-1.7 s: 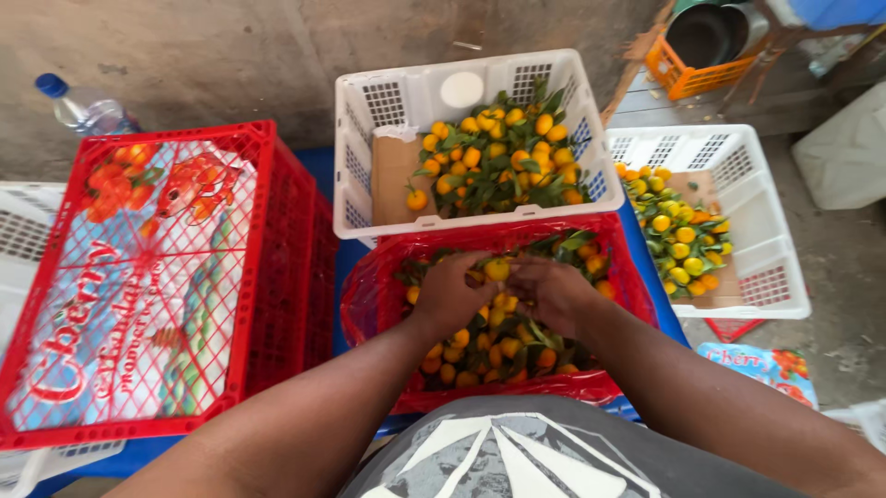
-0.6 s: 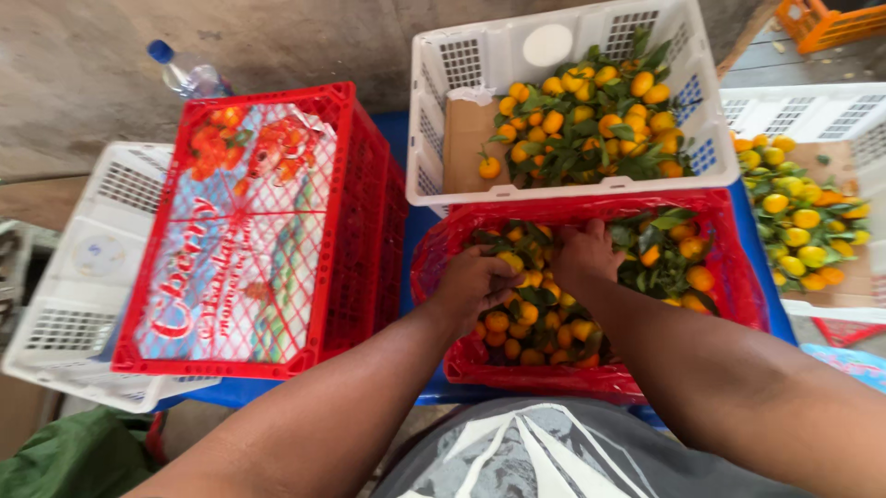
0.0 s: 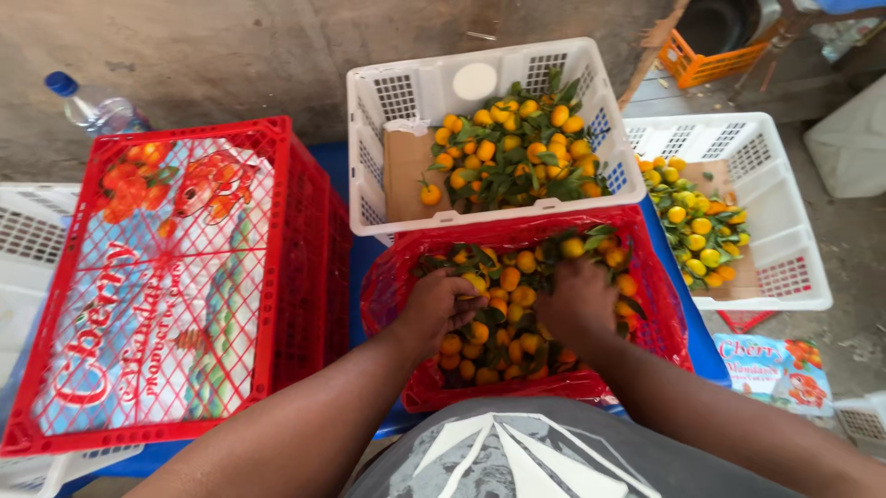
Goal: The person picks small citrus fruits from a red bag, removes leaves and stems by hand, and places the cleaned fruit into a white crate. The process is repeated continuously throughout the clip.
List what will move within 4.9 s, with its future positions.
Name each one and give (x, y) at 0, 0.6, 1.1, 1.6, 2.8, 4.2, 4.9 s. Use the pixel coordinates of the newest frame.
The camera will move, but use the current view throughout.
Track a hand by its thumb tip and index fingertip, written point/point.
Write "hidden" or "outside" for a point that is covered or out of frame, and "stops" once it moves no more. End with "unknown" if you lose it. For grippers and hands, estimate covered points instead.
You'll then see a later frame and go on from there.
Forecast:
small yellow mandarin: (473, 284) (471, 289) (468, 271) (464, 248) hidden hidden hidden
yellow-green mandarin with leaves: (572, 248) (545, 262) (543, 221) (514, 220) (519, 227) hidden hidden
left hand: (470, 290)/(471, 277) (462, 284)/(468, 277) (516, 237)/(515, 216) (484, 209)/(499, 213) (465, 234)/(484, 245) (527, 222)/(535, 187) (516, 222)/(517, 183)
right hand: (539, 300)/(559, 270) (539, 275)/(554, 251) (568, 225)/(544, 215) (529, 222)/(513, 211) (531, 245)/(529, 229) (549, 225)/(549, 196) (532, 230)/(538, 188)

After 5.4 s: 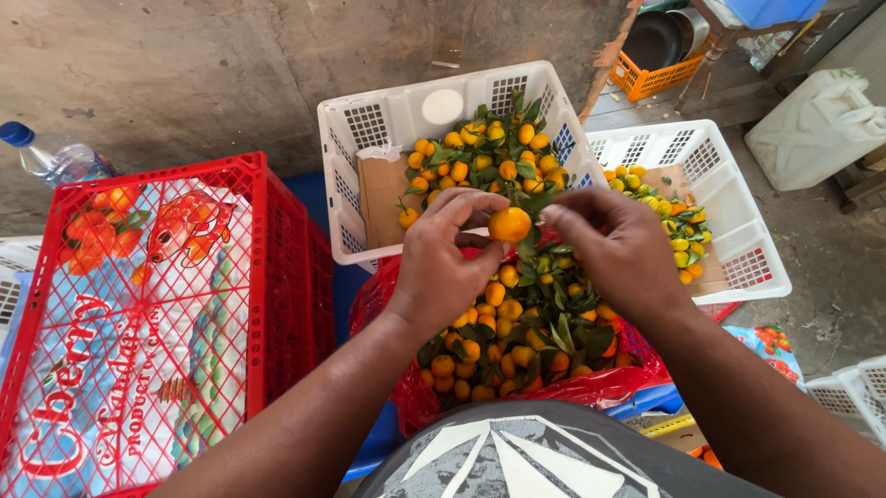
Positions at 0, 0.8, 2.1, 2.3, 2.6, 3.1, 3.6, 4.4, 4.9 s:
small orange mandarin: hidden hidden (550, 244) (540, 228) (546, 211) (551, 251) (702, 179) hidden hidden
yellow mandarin with a leaf: hidden hidden (514, 275) (530, 275) (505, 272) (484, 274) (456, 280) (527, 218) (542, 144)
left hand: (509, 241)/(508, 205) (509, 226)/(515, 208) (504, 269)/(505, 259) (521, 248)/(526, 228) (498, 226)/(525, 228) (493, 245)/(497, 248) (451, 253)/(475, 258) (442, 239)/(478, 270) (466, 277)/(478, 296)
right hand: (552, 214)/(548, 212) (533, 224)/(534, 208) (554, 261)/(555, 241) (545, 243)/(541, 223) (554, 223)/(548, 192) (521, 262)/(516, 264) (701, 153)/(747, 164) (543, 213)/(523, 210) (610, 155)/(593, 159)

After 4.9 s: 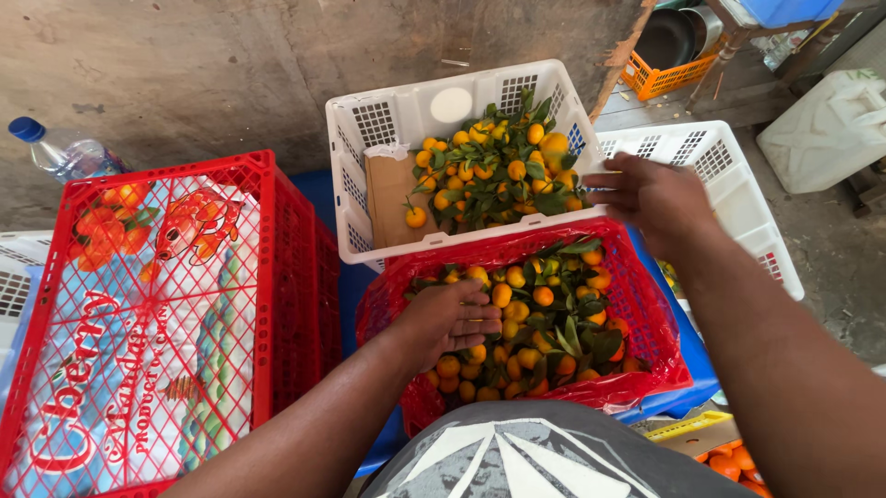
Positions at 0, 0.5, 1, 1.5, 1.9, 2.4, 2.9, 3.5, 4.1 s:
yellow mandarin with a leaf: (554, 147) (529, 109) stops
yellow-orange mandarin with leaves: hidden hidden hidden hidden (526, 238) (514, 223) (493, 217) (554, 161) (558, 139)
left hand: (476, 283)/(487, 302) (491, 275)/(499, 295) (503, 270)/(508, 290) (492, 280)/(496, 297) (501, 235)/(509, 224) (483, 225)/(500, 211) (461, 213)/(494, 224) (470, 276)/(480, 301) (475, 271)/(480, 291)
right hand: (625, 161)/(607, 165) (590, 265)/(593, 242) (591, 259)/(590, 234) (568, 259)/(577, 242) (532, 245)/(538, 208) (506, 243)/(511, 208) (502, 249)/(532, 171) (578, 170)/(574, 178) (580, 269)/(584, 254)

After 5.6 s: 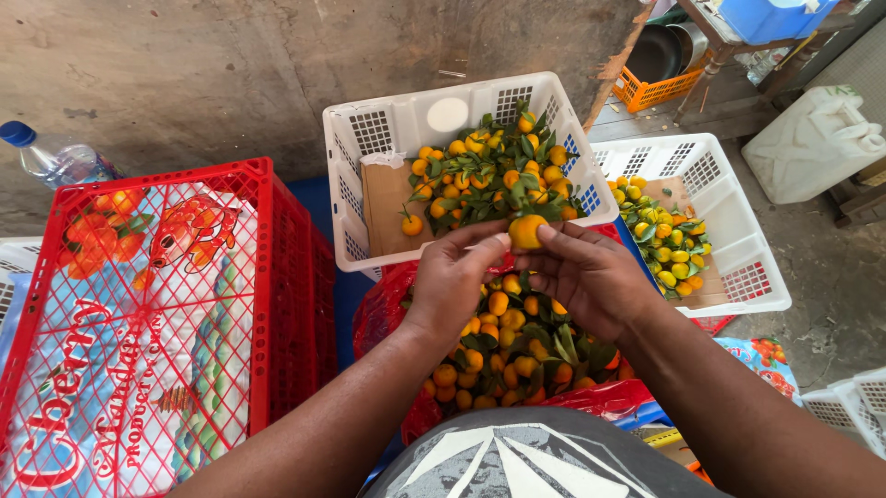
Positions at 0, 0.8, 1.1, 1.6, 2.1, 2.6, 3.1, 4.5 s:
yellow-orange mandarin: (527, 232) (565, 149) (575, 150) (575, 150) (575, 150) (575, 150) hidden hidden
orange mandarin on a leafy sprig: hidden hidden (562, 295) (571, 234) (547, 227) (534, 232) (565, 169) hidden
left hand: (501, 238)/(509, 227) (479, 268)/(485, 272) (483, 270)/(489, 278) (501, 260)/(507, 267) (518, 208)/(499, 189) (517, 234)/(512, 204) (475, 263)/(478, 272) (546, 235)/(536, 230)
right hand: (549, 227)/(527, 229) (596, 194)/(583, 198) (552, 307)/(554, 280) (579, 233)/(568, 224) (545, 249)/(545, 211) (537, 254)/(541, 210) (604, 149)/(595, 166) (570, 250)/(556, 258)

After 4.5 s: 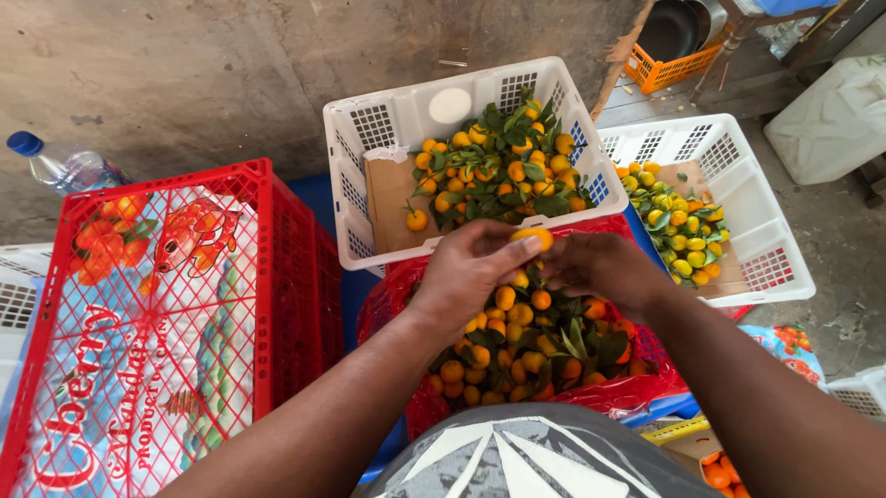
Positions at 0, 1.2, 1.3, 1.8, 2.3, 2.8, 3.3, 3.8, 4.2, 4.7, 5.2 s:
small orange mandarin: (532, 241) (484, 254) (474, 257) (476, 278) (520, 262) (686, 159) hidden hidden hidden hidden hidden
mandarin with a long leaf: hidden (540, 247) (530, 248) (511, 164) hidden hidden hidden hidden hidden hidden hidden
large yellow mandarin with a leaf: hidden hidden hidden hidden hidden hidden hidden hidden (517, 296) (536, 265) (536, 276)
yellow-orange mandarin: hidden hidden hidden hidden hidden hidden hidden hidden hidden (501, 252) (474, 278)
left hand: (532, 241)/(525, 233) (531, 255)/(526, 246) (521, 255)/(516, 250) (433, 228)/(492, 259) (502, 252)/(517, 255) (484, 262)/(494, 278) (468, 300)/(472, 310) (460, 293)/(464, 305) (446, 291)/(452, 301) (488, 259)/(501, 233) (463, 272)/(474, 270)
right hand: (566, 251)/(551, 259) (568, 239)/(532, 239) (559, 242)/(525, 245) (503, 283)/(494, 259) (531, 279)/(527, 266) (651, 195)/(610, 202) (521, 325)/(516, 300) (506, 319)/(512, 302) (518, 295)/(511, 281) (553, 260)/(514, 261) (556, 247)/(519, 270)

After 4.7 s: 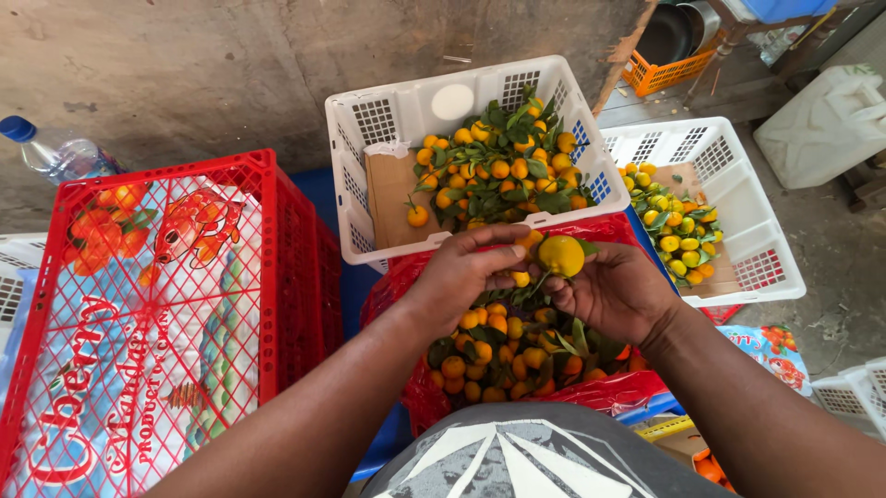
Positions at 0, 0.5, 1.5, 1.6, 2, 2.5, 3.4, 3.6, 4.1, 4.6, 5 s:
large yellow mandarin with a leaf: (561, 256) (563, 266) (729, 249) (765, 258) (802, 265) (748, 278) (698, 181) (721, 178) (667, 154) (670, 139) (670, 139)
yellow-orange mandarin: (527, 242) (498, 268) (667, 260) (681, 261) (733, 257) (702, 252) hidden hidden hidden hidden hidden
left hand: (517, 248)/(526, 223) (489, 262)/(498, 260) (637, 254)/(675, 258) (651, 250)/(695, 256) (722, 269)/(717, 236) (675, 241)/(665, 247) (618, 302)/(616, 311) (615, 305)/(616, 315) (601, 310)/(603, 316) (584, 314)/(587, 324) (594, 311)/(593, 321)
right hand: (578, 251)/(537, 252) (585, 237)/(546, 260) (771, 237)/(712, 252) (806, 243)/(745, 241) (762, 276)/(735, 249) (724, 255)/(692, 252) (721, 162)/(689, 177) (750, 163)/(704, 170) (705, 200)/(677, 208) (661, 317)/(657, 309) (661, 319)/(656, 306)

